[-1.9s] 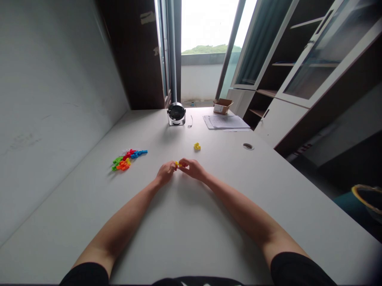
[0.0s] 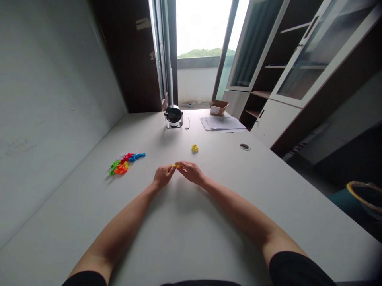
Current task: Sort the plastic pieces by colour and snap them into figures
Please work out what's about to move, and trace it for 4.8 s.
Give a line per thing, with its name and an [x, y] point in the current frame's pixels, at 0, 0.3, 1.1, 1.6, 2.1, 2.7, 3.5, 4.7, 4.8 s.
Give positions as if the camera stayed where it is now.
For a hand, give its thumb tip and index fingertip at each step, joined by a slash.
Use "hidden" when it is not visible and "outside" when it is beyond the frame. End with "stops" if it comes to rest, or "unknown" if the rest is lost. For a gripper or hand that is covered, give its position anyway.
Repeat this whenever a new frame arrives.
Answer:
yellow plastic piece: [175, 166] [176, 166] [176, 165] [176, 165] [192, 150] [197, 150] stops
left hand: [175, 167]/[174, 174] [177, 168]/[176, 165] [176, 168]/[175, 172] [175, 166]/[176, 170] [175, 168]/[178, 169] [176, 172]/[179, 172] [168, 165]/[171, 166] [146, 163]/[144, 159] [148, 164]/[147, 160]
right hand: [178, 169]/[176, 167] [179, 166]/[180, 168] [180, 166]/[179, 167] [180, 168]/[178, 165] [194, 153]/[195, 153] [199, 151]/[201, 151] [198, 152]/[198, 153] [181, 163]/[180, 165] [179, 165]/[178, 166]

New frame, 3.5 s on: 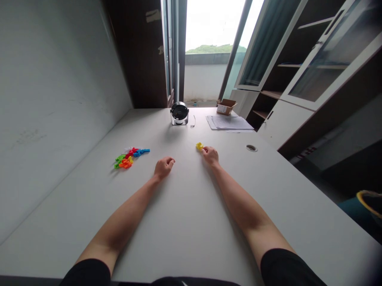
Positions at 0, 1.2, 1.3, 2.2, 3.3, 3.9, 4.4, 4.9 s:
yellow plastic piece: [130, 160] [134, 160] [134, 160] hidden [174, 164] [176, 159] stops
left hand: [173, 161]/[175, 163] [150, 158]/[149, 154] [153, 159]/[151, 155] [152, 160]/[157, 151] [173, 168]/[176, 159] [175, 162]/[174, 160] stops
right hand: [203, 150]/[203, 151] [185, 161]/[184, 162] [183, 162]/[182, 164] [184, 161]/[182, 162] [184, 161]/[182, 163] [180, 164]/[179, 159] [180, 163]/[178, 158] [178, 166]/[179, 161]

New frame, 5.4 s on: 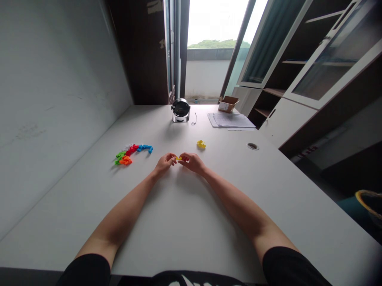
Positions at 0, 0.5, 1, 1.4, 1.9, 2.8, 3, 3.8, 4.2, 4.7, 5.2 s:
yellow plastic piece: [178, 159] [177, 156] [178, 158] [178, 160] [178, 160] [178, 158] [179, 159] [202, 147] stops
right hand: [179, 162]/[180, 160] [181, 158]/[180, 155] [180, 162]/[180, 157] [180, 159]/[184, 163] [181, 160]/[181, 158] [180, 162]/[179, 158] [180, 163]/[179, 158] [199, 148]/[202, 146] [201, 148]/[204, 146] [201, 148]/[204, 147] [201, 149]/[202, 148]

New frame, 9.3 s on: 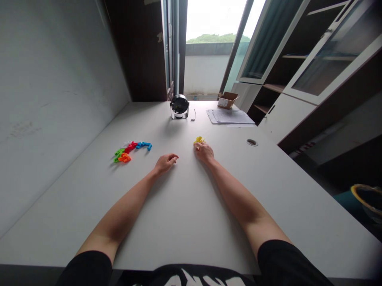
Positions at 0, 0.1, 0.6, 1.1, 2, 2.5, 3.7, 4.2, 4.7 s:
yellow plastic figure: [199, 139] [199, 139] [199, 139] [199, 139] [199, 139] [199, 139] [192, 135] stops

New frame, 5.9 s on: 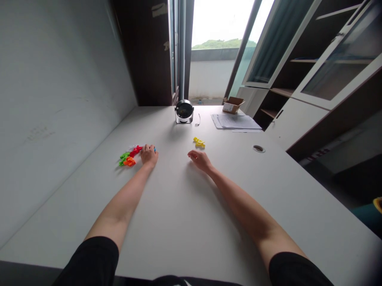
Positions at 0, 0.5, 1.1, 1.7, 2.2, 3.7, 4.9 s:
blue plastic piece: [162, 149] [175, 150] [183, 154] [185, 157] stops
left hand: [156, 152]/[156, 149] [176, 150]/[174, 149] [182, 157]/[183, 155] [182, 156]/[184, 156] [184, 160]/[185, 158] stops

